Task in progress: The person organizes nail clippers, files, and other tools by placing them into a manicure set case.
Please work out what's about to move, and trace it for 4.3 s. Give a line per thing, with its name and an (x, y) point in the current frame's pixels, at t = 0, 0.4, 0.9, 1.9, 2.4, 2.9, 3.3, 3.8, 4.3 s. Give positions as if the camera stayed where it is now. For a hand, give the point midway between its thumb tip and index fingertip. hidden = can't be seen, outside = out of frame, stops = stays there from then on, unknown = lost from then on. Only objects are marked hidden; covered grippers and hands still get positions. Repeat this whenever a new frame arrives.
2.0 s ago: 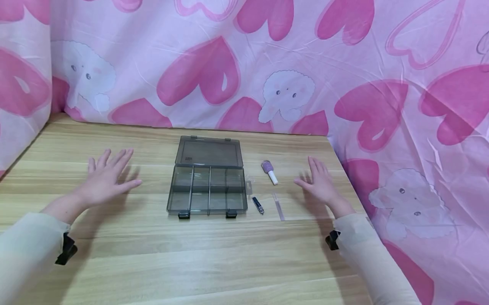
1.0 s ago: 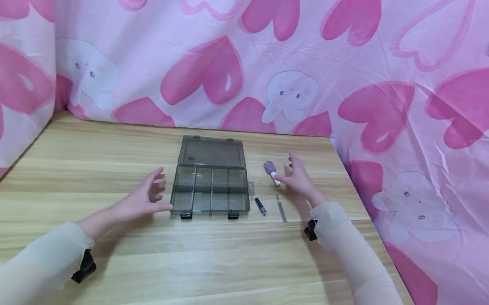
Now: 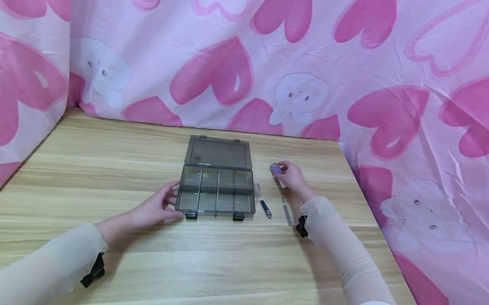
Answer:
purple brush with white handle: (277, 172) (277, 173) (277, 175) (269, 172) (258, 171) (248, 173) (242, 175) (235, 179) (233, 181)
right hand: (277, 170) (279, 170) (279, 171) (268, 168) (257, 168) (247, 170) (239, 172) (234, 176) (237, 170)

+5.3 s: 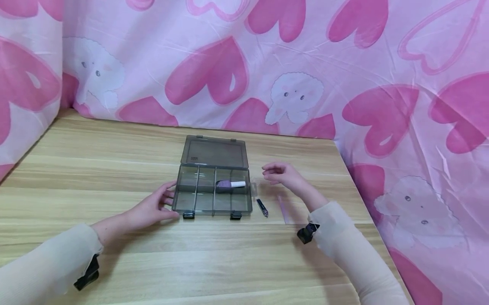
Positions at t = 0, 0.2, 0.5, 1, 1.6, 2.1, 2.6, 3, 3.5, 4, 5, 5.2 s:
right hand: (265, 173) (268, 176) (263, 181) (257, 187) (257, 188) (258, 187) (259, 181) (251, 174) (233, 172) (216, 173) (237, 166) (247, 166)

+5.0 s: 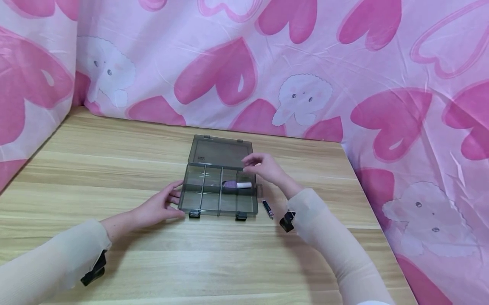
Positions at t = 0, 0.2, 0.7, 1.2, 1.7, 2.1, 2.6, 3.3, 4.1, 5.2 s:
right hand: (244, 166) (254, 167) (260, 175) (257, 179) (258, 181) (258, 181) (260, 180) (265, 171) (242, 167) (216, 172)

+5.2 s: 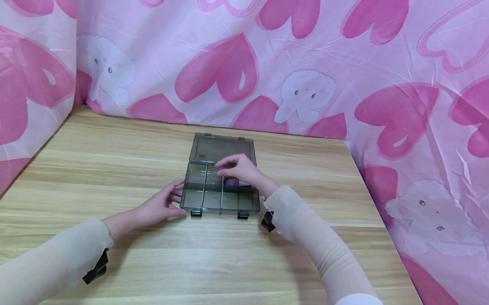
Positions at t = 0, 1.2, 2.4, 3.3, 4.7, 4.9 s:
right hand: (217, 171) (266, 171) (264, 179) (267, 174) (265, 172) (262, 169)

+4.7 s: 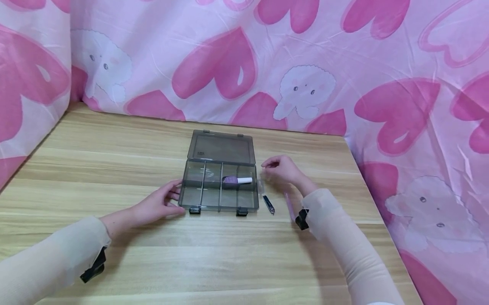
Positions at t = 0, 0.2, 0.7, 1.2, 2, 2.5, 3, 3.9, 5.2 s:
right hand: (264, 169) (261, 166) (244, 165) (225, 169) (216, 169) (238, 168) (258, 179) (268, 206) (274, 199)

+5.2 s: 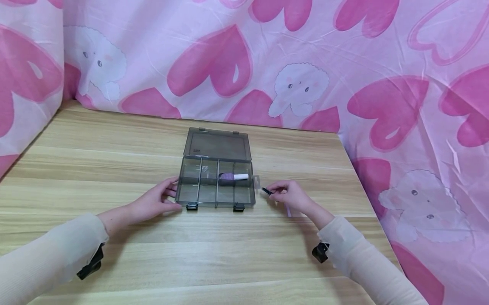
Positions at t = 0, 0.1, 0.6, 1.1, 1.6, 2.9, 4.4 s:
metal nail clipper: (268, 192) (268, 191) (259, 190) (240, 185) (223, 187) (204, 195) (204, 195)
slim pink nail file: (289, 211) (289, 211) (289, 211) hidden hidden hidden (284, 202)
right hand: (270, 195) (269, 195) (260, 190) (240, 185) (222, 185) (227, 183) (278, 193)

